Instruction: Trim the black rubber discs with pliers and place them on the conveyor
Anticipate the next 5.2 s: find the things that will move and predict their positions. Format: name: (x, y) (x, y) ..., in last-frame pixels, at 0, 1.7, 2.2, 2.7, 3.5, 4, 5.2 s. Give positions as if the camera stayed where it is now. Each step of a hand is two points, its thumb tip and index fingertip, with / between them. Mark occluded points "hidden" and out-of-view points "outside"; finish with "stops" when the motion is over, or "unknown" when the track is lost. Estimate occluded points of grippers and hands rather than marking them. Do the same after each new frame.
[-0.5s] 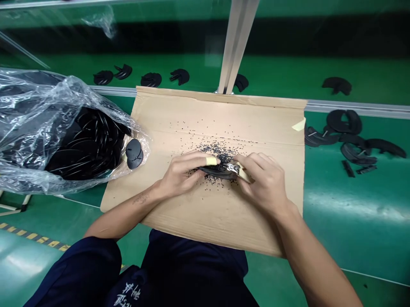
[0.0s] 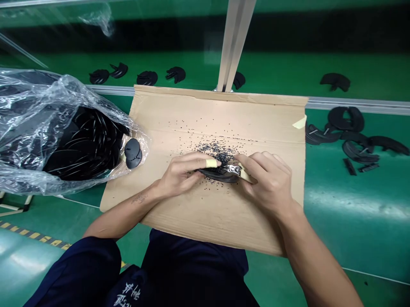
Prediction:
pliers with yellow handles: (240, 172) (246, 160) (244, 161) (246, 175) (252, 169) (254, 167) (262, 159)
round black rubber disc: (218, 174) (190, 64) stops
notched black rubber disc: (119, 70) (119, 70) (123, 65) (205, 121) (226, 169) (229, 168) (240, 158)
small oval black rubber disc: (133, 151) (133, 151) (133, 151) (133, 151) (133, 151) (128, 157) (217, 159)
left hand: (206, 167)/(221, 163) (164, 46)/(161, 46) (138, 59)/(133, 52) (192, 116)/(190, 118) (131, 152)/(132, 138) (124, 153)/(130, 148) (216, 158)/(212, 150)
right hand: (246, 163)/(234, 157) (247, 159)/(239, 148) (245, 158)/(236, 149) (242, 166)/(237, 148) (233, 163)/(246, 174) (236, 161)/(247, 172) (235, 155)/(240, 158)

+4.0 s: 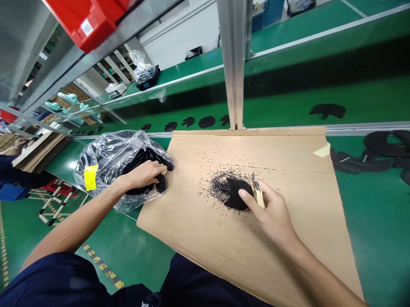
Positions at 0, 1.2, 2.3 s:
pliers with yellow handles: (258, 193) (265, 186) (257, 189)
notched black rubber disc: (238, 194) (251, 187) (246, 188)
small oval black rubber disc: (160, 182) (227, 185) (228, 191)
left hand: (158, 178)/(162, 175) (225, 184)/(223, 178) (229, 201)/(229, 185)
right hand: (239, 186)/(253, 197) (240, 182)/(248, 185) (235, 186)/(239, 182)

